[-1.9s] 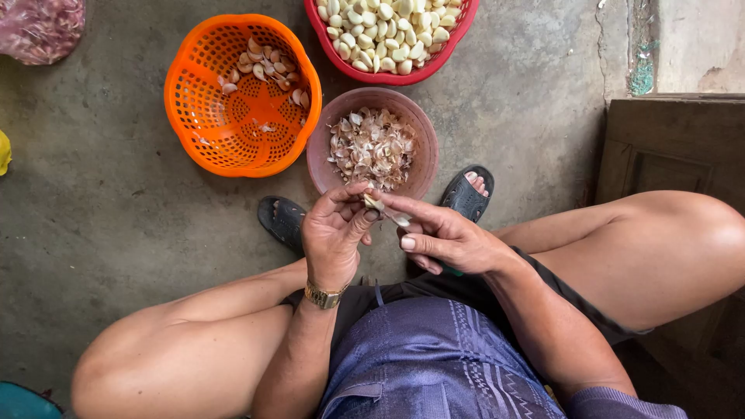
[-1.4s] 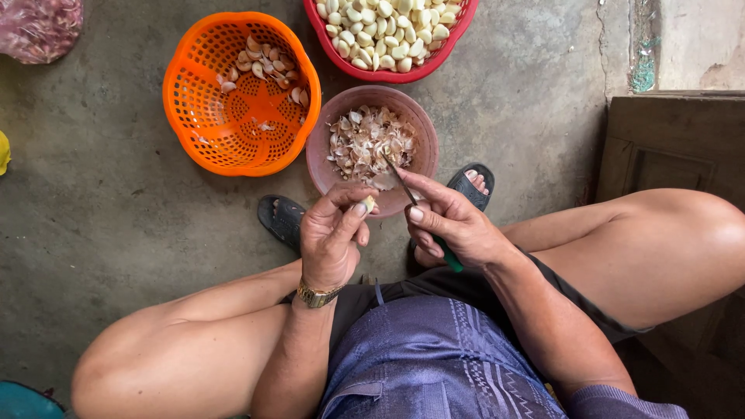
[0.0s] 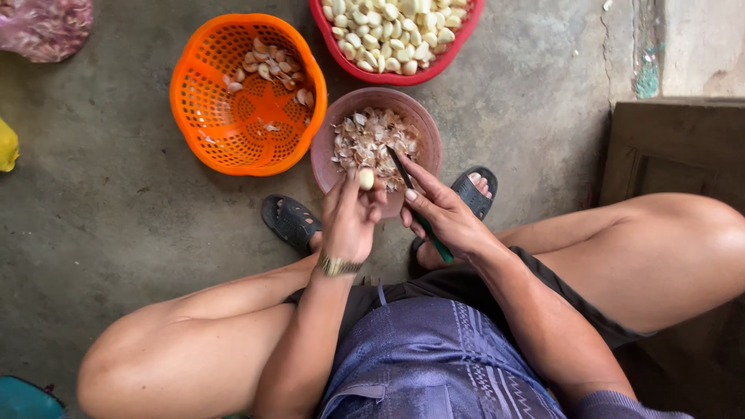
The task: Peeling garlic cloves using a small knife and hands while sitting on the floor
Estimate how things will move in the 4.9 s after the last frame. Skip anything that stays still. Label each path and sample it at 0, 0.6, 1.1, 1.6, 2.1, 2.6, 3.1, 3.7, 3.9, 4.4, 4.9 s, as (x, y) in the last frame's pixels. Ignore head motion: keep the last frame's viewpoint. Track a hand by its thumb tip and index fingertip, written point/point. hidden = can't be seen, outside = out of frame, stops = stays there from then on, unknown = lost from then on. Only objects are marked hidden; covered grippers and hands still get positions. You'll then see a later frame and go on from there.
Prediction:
small knife with green handle: (419, 206) (414, 199) (413, 201) (399, 239) (398, 241) (406, 233) (411, 218) (401, 240) (401, 237) (405, 236) (409, 238)
garlic clove: hidden hidden (286, 90) (358, 203) (359, 218) (364, 218) (358, 209) (365, 210) stops
left hand: (349, 171)/(371, 170) (309, 94)/(311, 92) (288, 92)/(287, 86) (359, 216)/(354, 197) (368, 225)/(355, 219) (375, 230)/(359, 212) (343, 216)/(345, 200) (370, 219)/(357, 206) (372, 220)/(357, 209) (376, 222)/(362, 211) (354, 216)/(351, 201)
right hand: (409, 193)/(398, 156) (389, 210)/(398, 161) (392, 204)/(385, 157) (395, 238)/(369, 197) (393, 252)/(370, 210) (405, 233)/(383, 201) (409, 217)/(394, 187) (398, 248)/(371, 200) (397, 244)/(371, 206) (400, 242)/(375, 207) (404, 239)/(379, 195)

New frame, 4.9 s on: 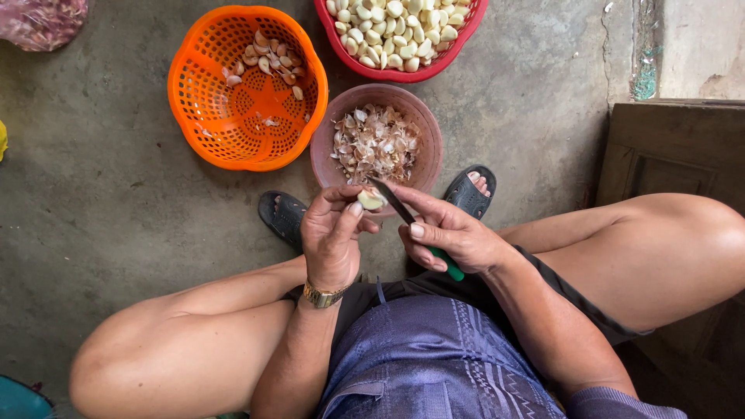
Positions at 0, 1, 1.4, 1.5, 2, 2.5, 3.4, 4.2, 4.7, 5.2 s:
small knife with green handle: (417, 228) (409, 228) (408, 222) (415, 220) (425, 185) (423, 180) (406, 203) (407, 221) (421, 215) (412, 221)
garlic clove: (370, 199) (371, 196) (382, 201) (388, 204) (380, 124) hidden hidden hidden hidden hidden
garlic clove: hidden hidden hidden hidden hidden hidden (358, 160) (377, 203) (353, 192) (374, 199)
left hand: (360, 205)/(356, 189) (375, 203)/(362, 193) (386, 210)/(371, 203) (394, 211)/(381, 202) (369, 123)/(377, 111) (299, 84)/(297, 77) (358, 166)/(354, 153) (381, 210)/(374, 198) (345, 195)/(343, 171) (376, 205)/(367, 189)
right hand: (412, 228)/(387, 184) (405, 240)/(382, 193) (405, 231)/(385, 193) (407, 220)/(388, 184) (411, 171)/(405, 191) (401, 191)/(394, 183) (406, 202)/(383, 169) (401, 221)/(379, 187) (417, 217)/(399, 169) (410, 224)/(386, 187)

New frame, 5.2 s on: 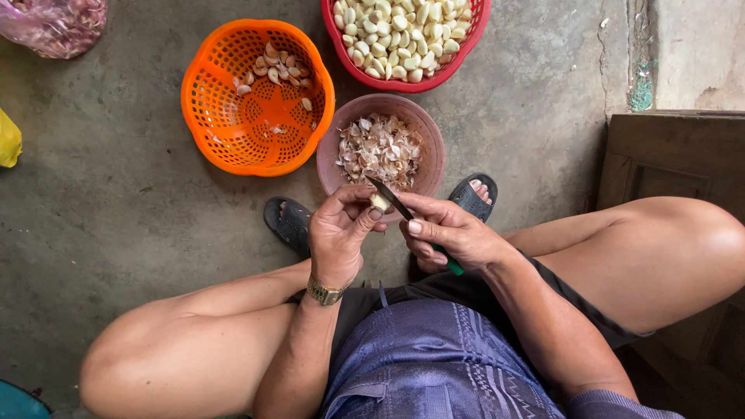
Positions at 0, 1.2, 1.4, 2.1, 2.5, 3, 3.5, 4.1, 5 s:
small knife with green handle: (416, 223) (416, 225) (415, 219) (413, 219) (424, 202) (407, 227) (410, 220) (423, 195) (414, 185)
garlic clove: (378, 203) (380, 200) (380, 198) (371, 197) (371, 197) (371, 196) (381, 203) (382, 133) hidden
left hand: (380, 208)/(372, 192) (375, 204)/(368, 190) (373, 203)/(368, 188) (365, 200)/(363, 182) (364, 202)/(367, 182) (375, 204)/(358, 192) (386, 209)/(372, 202) (370, 130)/(380, 122) (305, 86)/(292, 75)
right hand: (413, 226)/(390, 190) (411, 228)/(388, 183) (412, 219)/(389, 186) (411, 219)/(392, 183) (420, 202)/(409, 161) (403, 242)/(384, 192) (406, 228)/(388, 195) (416, 176)/(398, 171) (396, 189)/(395, 187)

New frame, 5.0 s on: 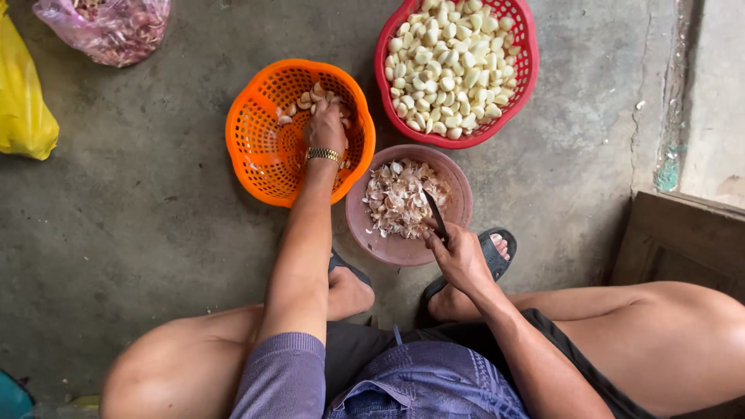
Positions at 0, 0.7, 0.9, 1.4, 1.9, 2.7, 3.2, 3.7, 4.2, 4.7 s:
small knife with green handle: (445, 235) (438, 247) (446, 274) (440, 296) (453, 272) (447, 294) (443, 293) (449, 287) (447, 284) (444, 294)
garlic clove: hidden (388, 177) (401, 232) (412, 275) (400, 257) (402, 252) (413, 259) (412, 257) (418, 265) (415, 266)
left hand: (346, 113)/(336, 100) (388, 175)/(386, 167) (402, 237)/(394, 226) (415, 276)/(401, 267) (388, 249)/(398, 238) (388, 247)/(382, 249) (406, 258)/(392, 259) (410, 260)/(398, 260) (416, 271)/(409, 257) (415, 270)/(406, 256)
right hand: (426, 236)/(425, 233) (435, 245)/(424, 210) (445, 274)/(427, 234) (437, 303)/(418, 263) (450, 269)/(441, 240) (442, 300)/(425, 247) (439, 302)/(421, 255) (447, 291)/(433, 246) (446, 285)/(430, 250) (441, 302)/(422, 261)

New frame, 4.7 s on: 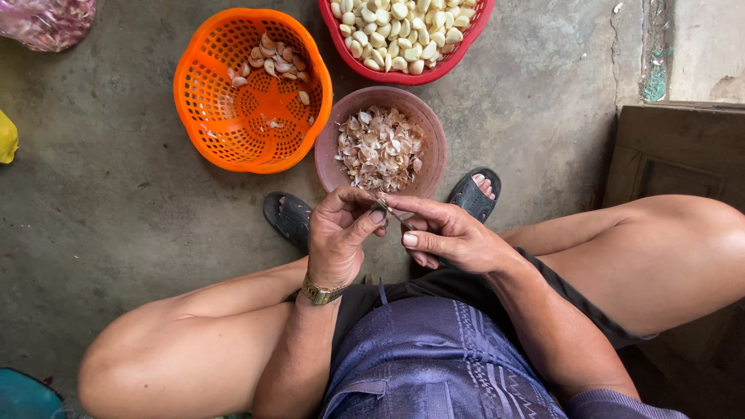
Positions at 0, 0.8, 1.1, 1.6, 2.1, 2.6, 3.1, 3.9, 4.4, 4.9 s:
small knife with green handle: (411, 232) (425, 212) (423, 191) (428, 183) (409, 194) (411, 198) (406, 203) (403, 240) (404, 236) (411, 235)
garlic clove: (381, 209) (370, 195) (374, 157) hidden hidden hidden hidden hidden hidden hidden
garlic clove: hidden hidden hidden hidden hidden (286, 88) (353, 150) (365, 212) (366, 213) (374, 215)
left hand: (381, 214)/(371, 201) (363, 197)/(368, 183) (367, 158)/(369, 146) (302, 16)/(300, 10) (293, 88)/(287, 70) (290, 98)/(284, 90) (349, 154)/(347, 147) (364, 211)/(355, 201) (373, 215)/(364, 218) (373, 215)/(366, 219)
right hand: (409, 240)/(384, 201) (425, 216)/(407, 180) (416, 181)/(412, 139) (404, 178)/(406, 190) (387, 200)/(384, 161) (394, 195)/(385, 159) (399, 193)/(381, 161) (403, 247)/(380, 205) (404, 246)/(380, 207) (412, 231)/(391, 207)

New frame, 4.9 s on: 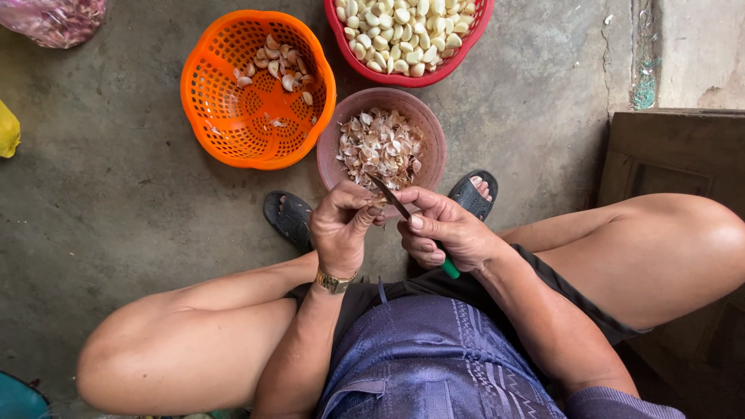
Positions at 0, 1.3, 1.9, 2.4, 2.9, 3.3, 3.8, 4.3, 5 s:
small knife with green handle: (413, 223) (408, 221) (416, 221) (416, 221) (420, 216) (437, 183) (445, 174) (432, 182) (408, 196)
garlic clove: (377, 204) (376, 192) (378, 196) (373, 194) (381, 199) (383, 171) hidden hidden hidden
left hand: (376, 203)/(369, 208) (375, 201)/(374, 195) (374, 201)/(369, 195) (364, 196)/(361, 189) (380, 201)/(376, 181) (380, 177)/(372, 155) (395, 81)/(370, 72) (298, 75)/(304, 76) (291, 68)/(290, 68)
right hand: (415, 219)/(394, 195) (410, 227)/(385, 186) (410, 216)/(387, 182) (418, 225)/(393, 189) (420, 219)/(399, 183) (433, 168)/(425, 136) (444, 153)/(443, 121) (431, 163)/(421, 135) (401, 202)/(390, 161)

